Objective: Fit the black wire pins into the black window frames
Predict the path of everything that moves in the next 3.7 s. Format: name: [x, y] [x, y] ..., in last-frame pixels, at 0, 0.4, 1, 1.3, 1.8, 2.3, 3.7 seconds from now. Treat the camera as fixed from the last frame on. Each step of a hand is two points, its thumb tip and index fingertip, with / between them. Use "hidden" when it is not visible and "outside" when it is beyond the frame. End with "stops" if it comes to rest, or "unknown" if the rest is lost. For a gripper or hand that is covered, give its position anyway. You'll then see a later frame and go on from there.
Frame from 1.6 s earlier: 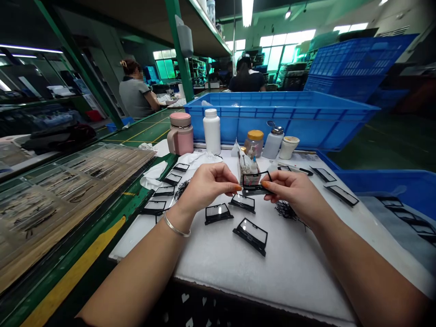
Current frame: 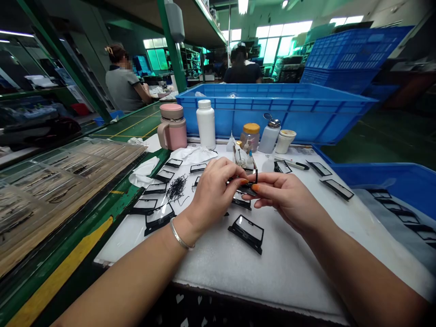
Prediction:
left hand: [242, 176]/[245, 180] [246, 177]/[248, 180] [246, 181]/[248, 183] [245, 180]/[247, 182] [243, 178]/[244, 169] [242, 178]/[234, 162] [186, 195]/[192, 196]

